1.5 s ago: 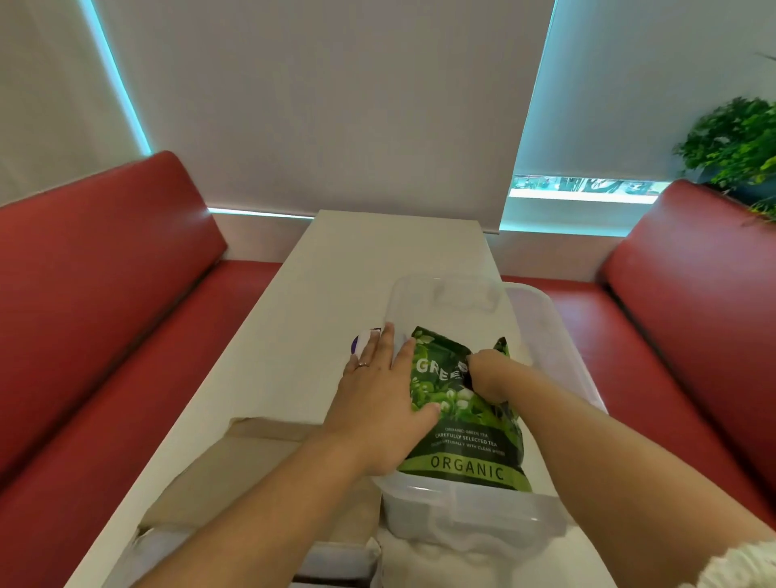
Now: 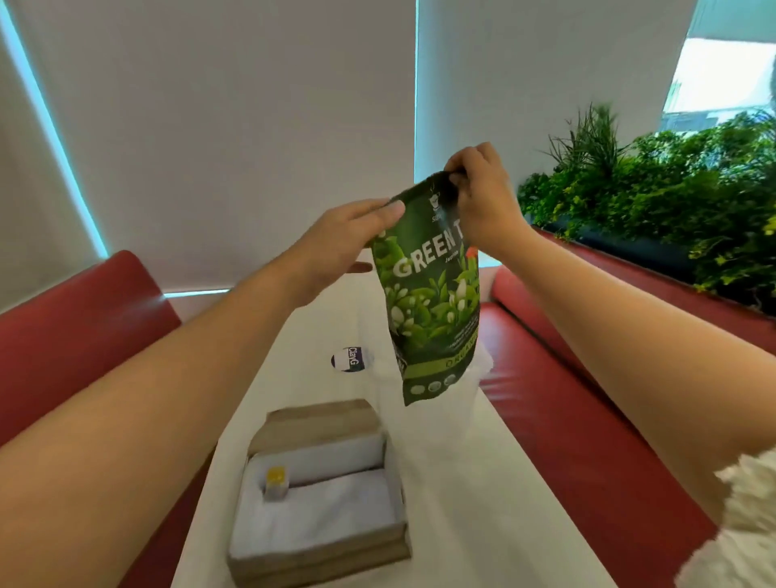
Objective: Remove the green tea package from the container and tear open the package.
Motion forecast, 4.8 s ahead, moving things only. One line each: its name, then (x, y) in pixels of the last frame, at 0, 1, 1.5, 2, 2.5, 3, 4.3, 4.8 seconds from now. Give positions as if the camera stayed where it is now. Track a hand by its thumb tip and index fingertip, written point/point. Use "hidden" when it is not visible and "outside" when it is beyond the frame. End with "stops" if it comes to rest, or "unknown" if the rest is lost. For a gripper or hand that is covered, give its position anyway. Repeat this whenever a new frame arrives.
green tea pouch: (430, 291) (480, 499) (508, 500) stops
left hand: (399, 201)/(410, 213) (492, 399)/(492, 423) (492, 395)/(497, 426) (504, 402)/(506, 428) (492, 394)/(499, 428) (499, 415)/(508, 430) (499, 413)/(506, 430) (494, 410)/(506, 427)
right hand: (464, 174)/(451, 173) (483, 409)/(480, 383) (505, 412)/(488, 413) (509, 429)/(496, 429) (505, 420)/(505, 429) (504, 425)/(498, 428) (499, 429)/(489, 428) (496, 421)/(519, 451)

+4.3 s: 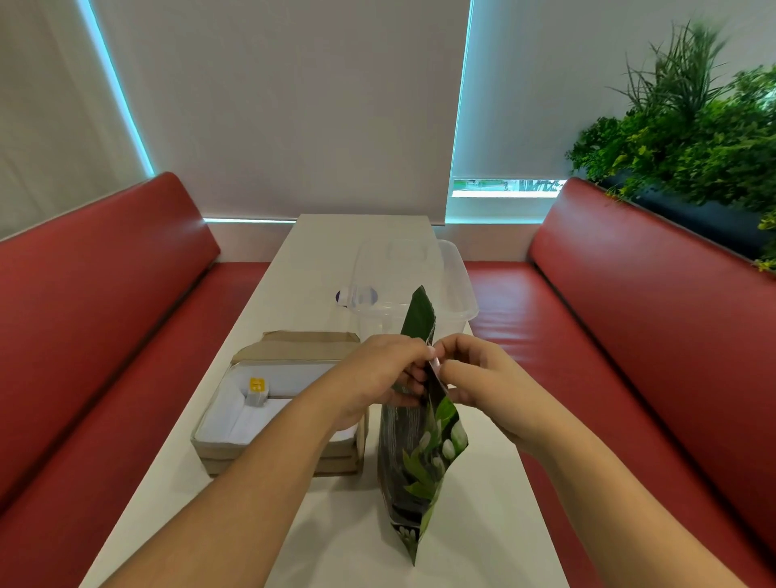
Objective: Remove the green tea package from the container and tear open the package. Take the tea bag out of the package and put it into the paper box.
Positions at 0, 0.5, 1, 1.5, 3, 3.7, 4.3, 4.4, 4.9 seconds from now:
green tea pouch: (420, 429) (420, 432) (430, 422) (446, 411) (472, 404) (346, 268) (233, 222) (227, 217) (273, 286)
left hand: (434, 350)/(437, 367) (430, 346)/(436, 364) (421, 332)/(409, 354) (413, 342)/(400, 310) (445, 364)/(450, 376) (302, 217)/(319, 237) (199, 186)/(215, 202) (191, 178)/(208, 197) (244, 268)/(264, 256)
right hand: (430, 365)/(420, 362) (430, 358)/(437, 386) (458, 353)/(478, 381) (496, 337)/(521, 361) (526, 398)/(504, 405) (408, 236)/(384, 256) (270, 178)/(241, 185) (265, 177)/(240, 190) (307, 277)/(288, 261)

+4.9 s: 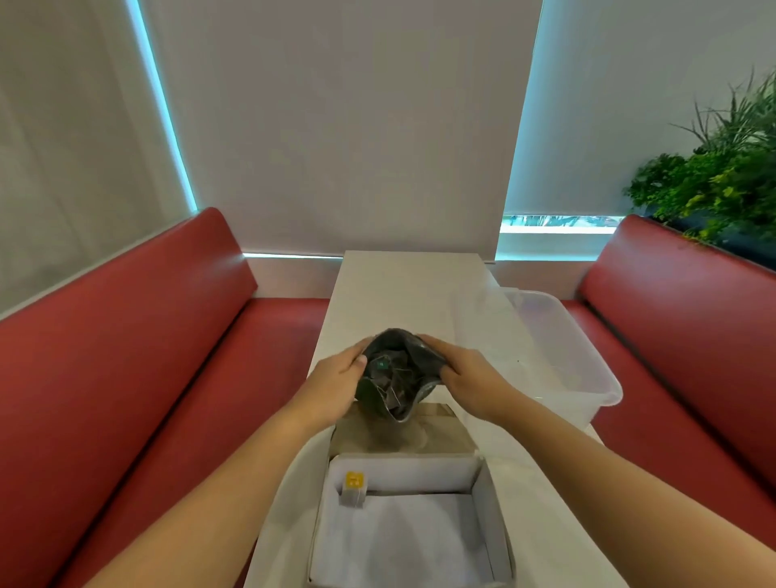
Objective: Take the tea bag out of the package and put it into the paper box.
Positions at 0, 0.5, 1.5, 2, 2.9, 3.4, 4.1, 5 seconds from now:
green tea pouch: (398, 373) (408, 411) (409, 419) (418, 418) (403, 416) (412, 416) (415, 412) (407, 399)
bunch of pyramid tea bags: hidden hidden hidden hidden (414, 436) (444, 510) (437, 525) (437, 525)
left hand: (366, 353)/(386, 335) (375, 378)/(390, 367) (370, 392)/(415, 366) (374, 403)/(422, 384) (371, 394)/(413, 375) (372, 386)/(410, 367) (383, 388)/(419, 368) (382, 378)/(414, 360)
right hand: (437, 361)/(410, 340) (415, 487)/(399, 462) (430, 469)/(419, 449) (404, 451)/(391, 416) (437, 447)/(420, 439) (459, 519)/(444, 508) (412, 439)/(396, 406) (420, 474)/(406, 449)

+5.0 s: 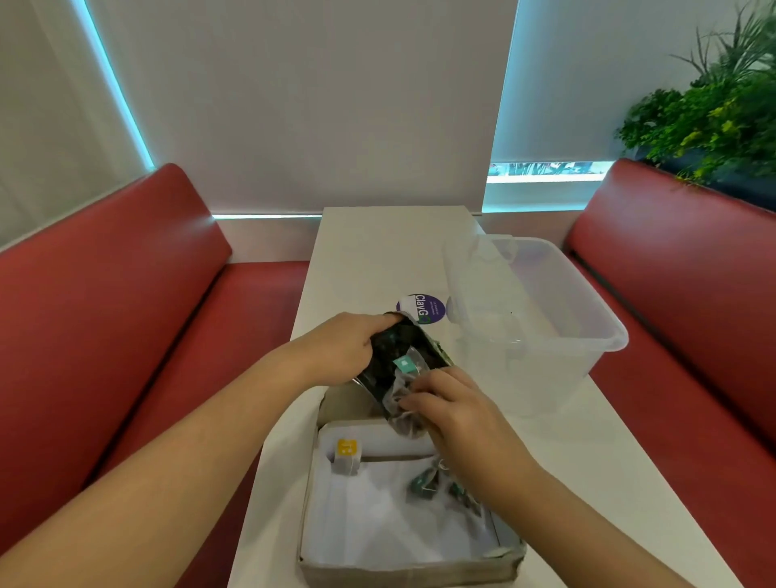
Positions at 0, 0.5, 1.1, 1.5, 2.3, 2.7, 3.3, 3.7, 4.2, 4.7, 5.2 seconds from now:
green tea pouch: (400, 355) (412, 371) (415, 373) (416, 355) (434, 358) (428, 354) (419, 360) (417, 365) (416, 360) (420, 350) (419, 347)
bunch of pyramid tea bags: (407, 394) (452, 496) (461, 526) stops
bunch of pyramid tea bags: hidden hidden hidden hidden hidden hidden (414, 423) (400, 474) (391, 487) stops
left hand: (371, 334)/(406, 313) (369, 343)/(405, 316) (378, 342)/(411, 318) (382, 344)/(420, 301) (388, 352)/(435, 315) (390, 347)/(433, 310) (377, 355)/(415, 318) (376, 355)/(412, 318) (377, 352)/(412, 313) (382, 338)/(430, 301) (379, 341)/(422, 300)
right hand: (418, 434)/(402, 409) (451, 492)/(436, 489) (440, 448)/(428, 427) (452, 410)/(439, 387) (382, 383)/(382, 348) (399, 380)/(395, 372) (434, 440)/(421, 437) (407, 481)/(397, 478) (419, 439)/(405, 434) (379, 379)/(380, 360) (389, 377)/(390, 373)

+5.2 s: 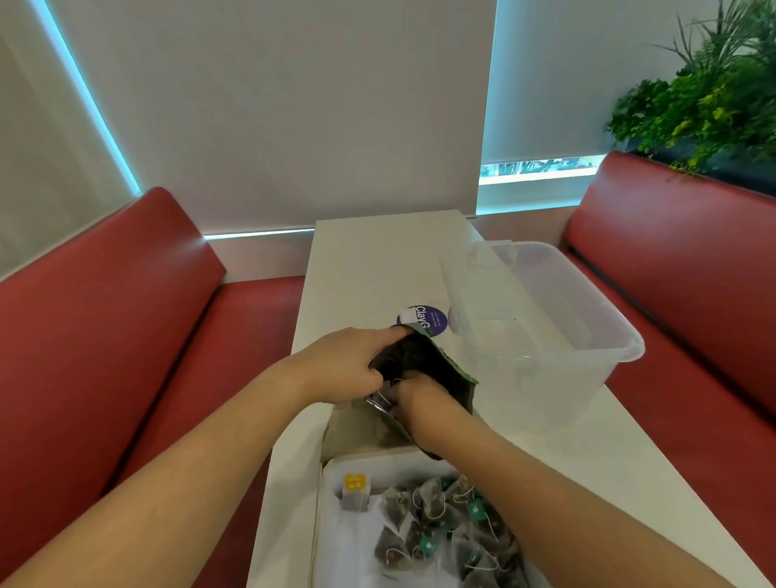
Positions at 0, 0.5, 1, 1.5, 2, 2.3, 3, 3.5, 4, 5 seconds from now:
green tea pouch: (424, 373) (429, 385) (432, 397) (430, 396) (434, 382) (428, 379) (425, 382) (427, 392) (427, 394) (423, 381)
bunch of pyramid tea bags: hidden (442, 465) (427, 579) (419, 584) (418, 582) (418, 582) (418, 582) (418, 582) hidden hidden
bunch of pyramid tea bags: hidden hidden hidden hidden hidden hidden (423, 413) (395, 520) (379, 526) (364, 542)
left hand: (381, 371)/(424, 323) (388, 382)/(424, 336) (385, 390)/(419, 346) (384, 389)/(420, 346) (389, 379)/(429, 333) (390, 373)/(433, 329) (384, 379)/(423, 332) (381, 381)/(417, 333) stops
right hand: (394, 404)/(395, 398) (444, 476)/(432, 476) (445, 573)/(415, 547) (456, 552)/(409, 545) (404, 408)/(391, 374) (380, 391)/(394, 369) (451, 461)/(430, 445) (422, 555)/(400, 543) (415, 572)/(388, 521) (420, 418)/(412, 412)

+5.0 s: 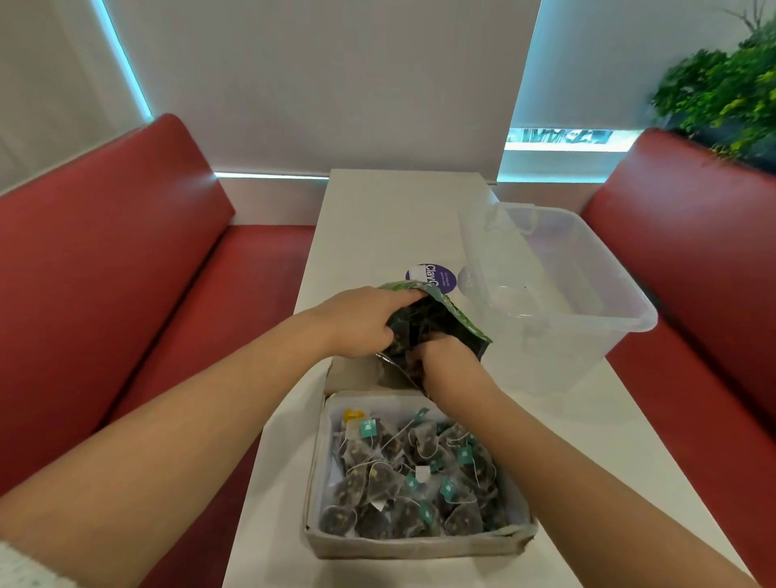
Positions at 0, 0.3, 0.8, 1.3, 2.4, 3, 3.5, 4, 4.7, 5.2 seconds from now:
green tea pouch: (433, 327) (434, 331) (430, 332) (428, 331) (434, 343) (435, 342) (426, 316) (419, 318) (413, 348) (383, 339)
pyramid tea bag: (416, 361) (417, 389) hidden hidden hidden hidden hidden hidden hidden hidden
bunch of pyramid tea bags: hidden hidden hidden hidden (408, 474) (397, 489) (397, 492) (397, 492) (397, 492) hidden
left hand: (387, 324)/(429, 284) (392, 325)/(433, 284) (388, 323)/(435, 285) (383, 323)/(433, 282) (388, 326)/(431, 287) (388, 326)/(431, 290) (392, 307)/(425, 256) (375, 313)/(405, 246) (358, 291)/(363, 259) (350, 298)/(366, 317)
right hand: (424, 365)/(416, 359) (421, 402)/(406, 393) (427, 378)/(406, 354) (372, 345)/(380, 328) (420, 481)/(398, 462) (414, 474)/(373, 461) (421, 388)/(420, 359) (424, 366)/(428, 320) (457, 310)/(437, 328) (433, 314)/(416, 321)

